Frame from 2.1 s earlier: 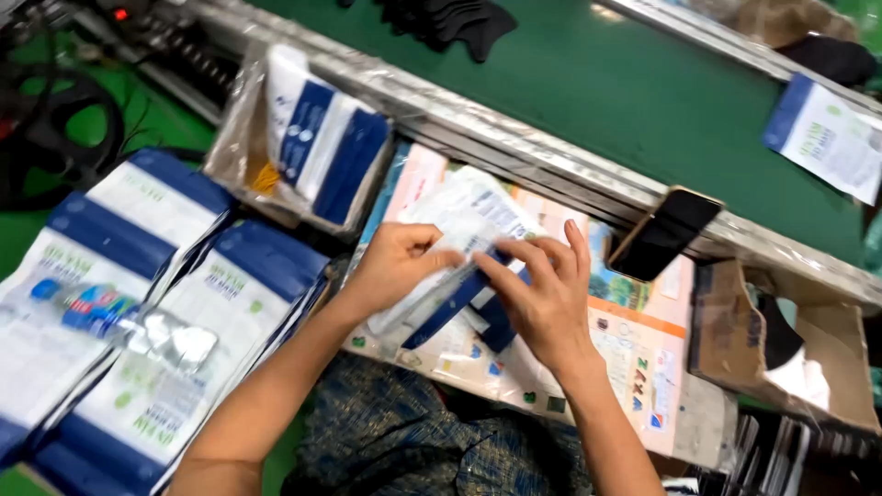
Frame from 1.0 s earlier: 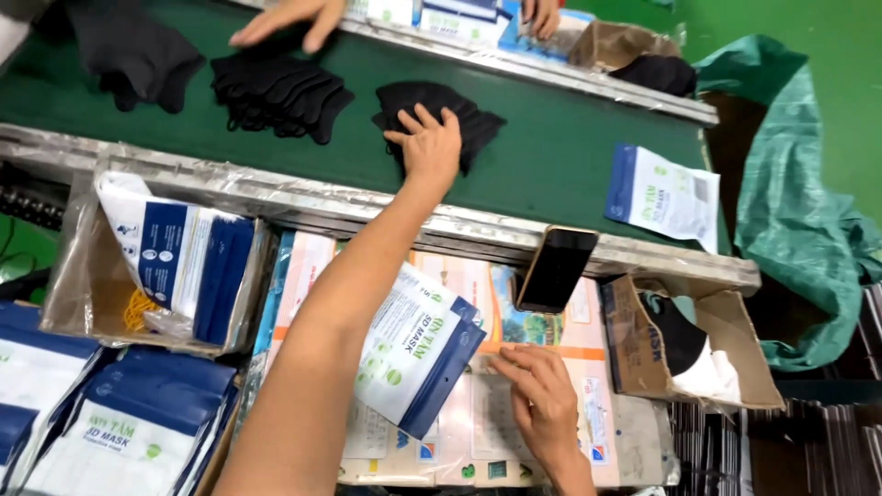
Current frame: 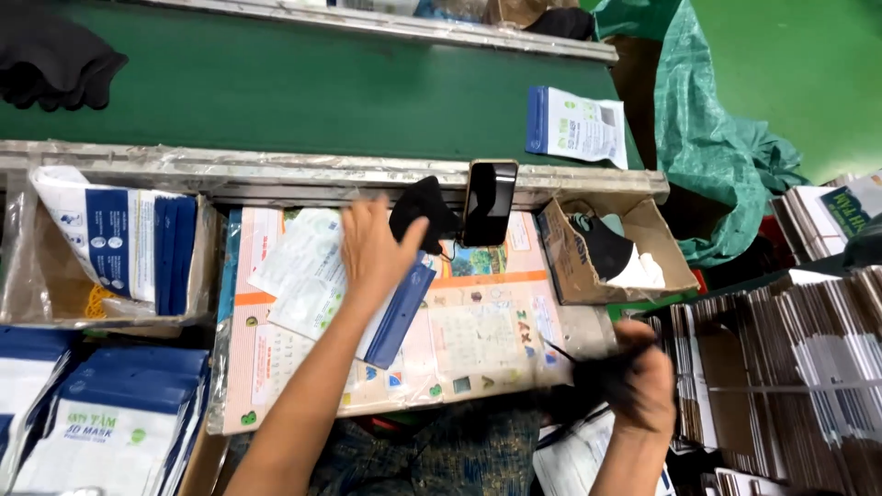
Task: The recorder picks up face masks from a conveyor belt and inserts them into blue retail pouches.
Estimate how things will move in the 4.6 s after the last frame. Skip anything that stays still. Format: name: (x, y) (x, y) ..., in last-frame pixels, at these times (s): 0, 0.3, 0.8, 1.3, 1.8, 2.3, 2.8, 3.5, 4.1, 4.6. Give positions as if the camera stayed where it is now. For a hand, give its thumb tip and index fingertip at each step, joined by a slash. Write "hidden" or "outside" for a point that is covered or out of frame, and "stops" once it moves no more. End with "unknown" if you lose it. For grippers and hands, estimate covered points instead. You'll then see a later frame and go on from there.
stack of black face masks: (599, 383) (519, 325) (555, 289) (508, 341) (501, 339) (489, 341) (450, 312) hidden hidden hidden
stack of black face masks: (55, 72) (55, 72) (55, 72) (55, 72) (55, 72) (55, 72) (55, 72) (55, 72) (55, 72) (181, 79)
blue and white mask pouch: (356, 296) (356, 296) (356, 296) (356, 296) (356, 296) (351, 306) (359, 301) (453, 323) (462, 292) (560, 111)
left hand: (425, 225)/(394, 204) (446, 231)/(443, 224) (441, 294)/(441, 274) (489, 361)/(485, 314) (506, 372)/(478, 290) (432, 318)/(423, 302) (405, 309)/(406, 308) (484, 342)/(492, 262) (477, 266)/(468, 261) (277, 124)/(213, 45)
right hand: (608, 354)/(615, 328) (543, 326)/(542, 305) (567, 286)/(576, 274) (511, 357)/(542, 304) (486, 371)/(495, 319) (474, 360)/(478, 343) (436, 317)/(442, 296) (488, 327)/(483, 304) (493, 269)/(495, 265) (615, 141)/(609, 151)

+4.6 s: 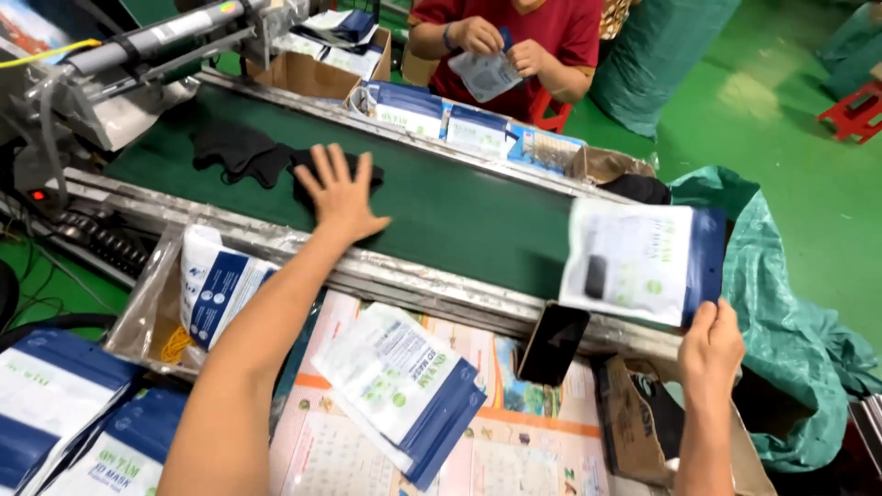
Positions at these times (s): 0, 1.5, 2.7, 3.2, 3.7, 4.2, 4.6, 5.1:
stack of black face masks: (335, 176) (555, 491) (542, 455) (550, 461) hidden hidden hidden hidden
blue and white mask pouch: (402, 386) (402, 386) (409, 369) (423, 381) (511, 438) (506, 457) (527, 477) (605, 320)
left hand: (389, 219)/(362, 154) (520, 485)/(518, 433) (451, 397)/(447, 394) (476, 404)/(476, 406) (536, 468)/(549, 425) (514, 473)/(515, 450) (550, 459)/(548, 445) (447, 321)/(448, 279)
right hand: (700, 302)/(691, 308) (525, 489)/(561, 432) (507, 443)/(528, 416) (506, 426)/(516, 405) (532, 466)/(534, 438) (527, 492)/(522, 469) (559, 465)/(570, 463) (680, 377)/(656, 390)

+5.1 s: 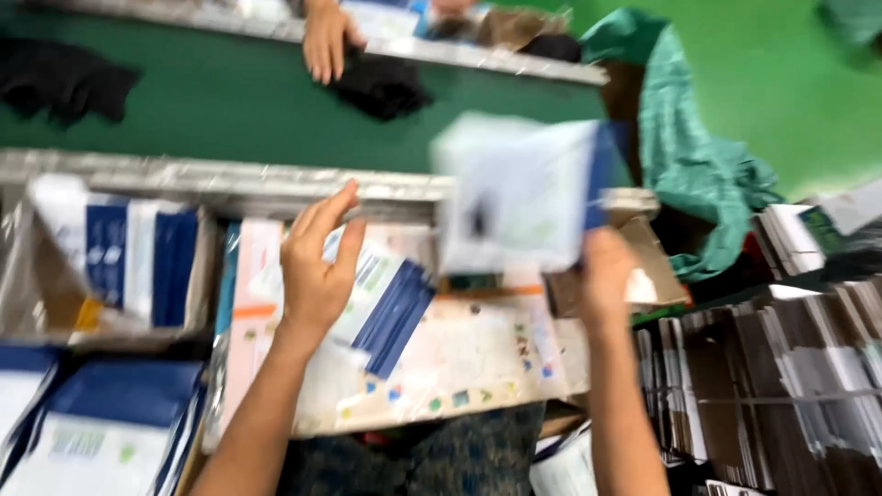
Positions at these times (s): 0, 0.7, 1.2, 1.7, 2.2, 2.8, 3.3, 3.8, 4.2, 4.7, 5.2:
stack of black face masks: (69, 80) (69, 80) (69, 80) (69, 80) (69, 80) (69, 80) (69, 80) (69, 80) (191, 104) (398, 288) (446, 337)
small pile of blue and white pouches: (361, 296) (343, 294) (325, 300) (353, 309) (315, 305) (288, 305) (291, 295) stops
left hand: (358, 225)/(348, 180) (316, 360)/(291, 331) (309, 337)/(287, 316) (333, 373)/(315, 335) (323, 369)/(300, 338) (307, 339)/(294, 320) (307, 279)/(306, 265) (306, 212)/(277, 140) (202, 127)/(189, 90) (373, 299)/(396, 272) (403, 318)/(439, 319)
right hand: (597, 235)/(578, 252) (388, 255)/(395, 238) (373, 260)/(378, 244) (408, 275)/(413, 257) (365, 282)/(367, 258) (398, 263)/(399, 251) unknown

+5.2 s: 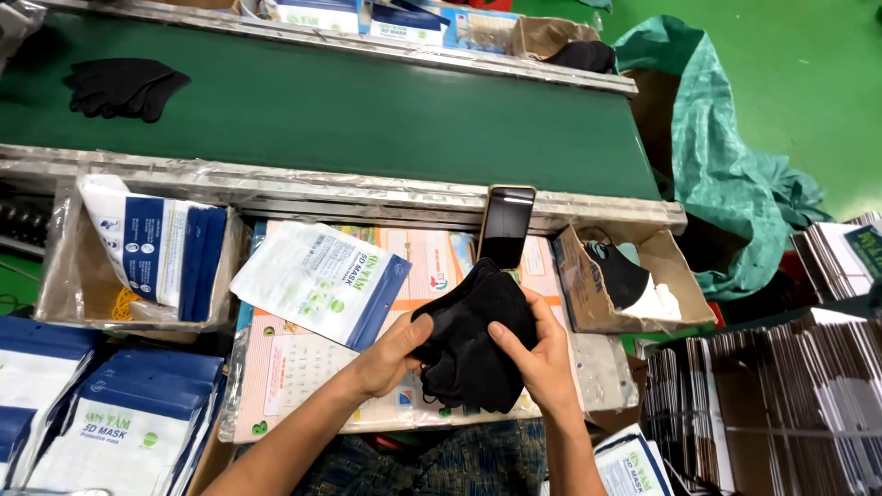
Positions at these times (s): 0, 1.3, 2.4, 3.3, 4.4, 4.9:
stack of black face masks: (473, 339) (473, 324) (495, 333) hidden hidden hidden
blue and white mask pouch: (325, 282) (325, 282) (366, 291) (443, 332) (461, 298) (486, 167)
left hand: (428, 318)/(463, 321) (467, 353)/(458, 333) (414, 340)/(412, 328) (493, 366)/(505, 323) (485, 285)/(482, 265) (331, 93)/(288, 31)
right hand: (490, 328)/(502, 288) (514, 342)/(582, 293) (473, 338)/(492, 312) (493, 361)/(494, 351) (495, 287)/(501, 279) (560, 174)/(562, 177)

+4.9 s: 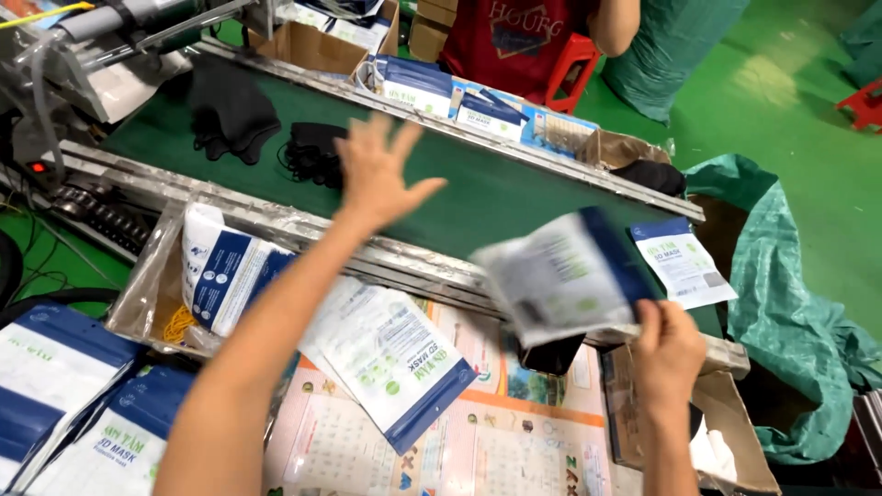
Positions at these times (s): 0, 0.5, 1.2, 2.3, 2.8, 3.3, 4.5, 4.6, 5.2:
stack of black face masks: (317, 152) (493, 249) (562, 432) (549, 441) (512, 443) (520, 453) hidden hidden hidden
stack of black face masks: hidden (258, 142) (258, 142) (258, 142) (258, 142) (258, 142) (258, 142) (258, 142) (366, 170)
blue and white mask pouch: (568, 276) (674, 282) (674, 282) (674, 282) (674, 282) (674, 282) hidden hidden hidden
blue and white mask pouch: (393, 365) (393, 365) (393, 365) (407, 359) (420, 377) (438, 398) (541, 452) (526, 414) (748, 313)
left hand: (438, 182)/(414, 125) (473, 258)/(474, 243) (525, 462)/(530, 406) (455, 401)/(454, 388) (450, 409)/(442, 404) (472, 423)/(487, 360) (556, 440)/(554, 429) (530, 372)/(538, 356) (370, 191)/(368, 178)
right hand: (647, 303)/(647, 305) (600, 350)/(636, 306) (584, 438)/(600, 414) (524, 453)/(532, 438) (491, 464)/(505, 430) (509, 456)/(527, 435) (578, 449)/(585, 442) (595, 435)/(603, 423) (665, 408)/(669, 385)

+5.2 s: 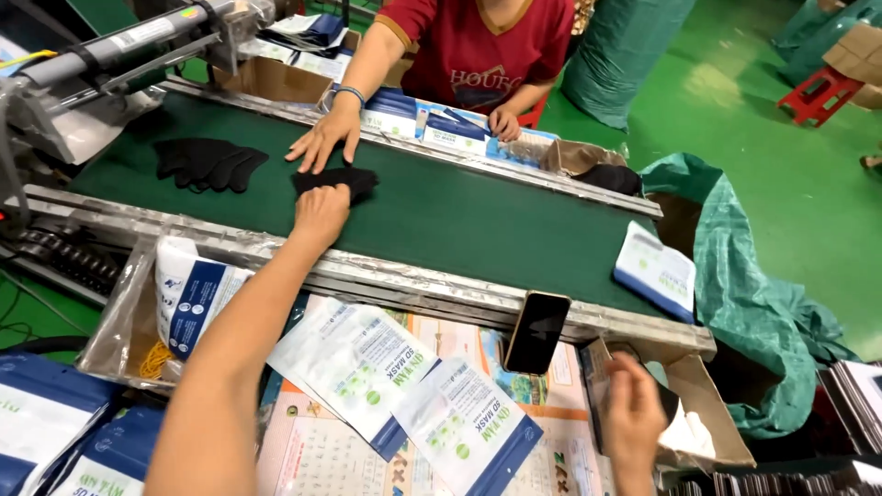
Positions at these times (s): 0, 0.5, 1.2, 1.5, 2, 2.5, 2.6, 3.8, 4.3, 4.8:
stack of black face masks: (335, 183) (568, 473) (566, 495) outside (609, 478) (563, 457) (561, 453) hidden hidden hidden
blue and white mask pouch: (466, 427) (466, 427) (466, 427) (466, 427) (475, 422) (490, 432) (500, 426) (524, 468) (500, 451) (521, 493)
left hand: (340, 204)/(337, 192) (435, 371)/(461, 344) outside/(542, 440) outside/(541, 431) (518, 467)/(511, 441) (510, 416)/(514, 411) (512, 411)/(517, 382) (549, 430)/(540, 420) (534, 413)/(525, 405) (546, 442)/(533, 432)
right hand: (625, 373)/(627, 353) (570, 423)/(558, 383) outside/(574, 447) outside/(551, 442) (574, 483)/(588, 468) (532, 450)/(547, 429) (530, 445)/(556, 427) (566, 428)/(567, 427) (547, 416)/(551, 409) (566, 451)/(568, 444)

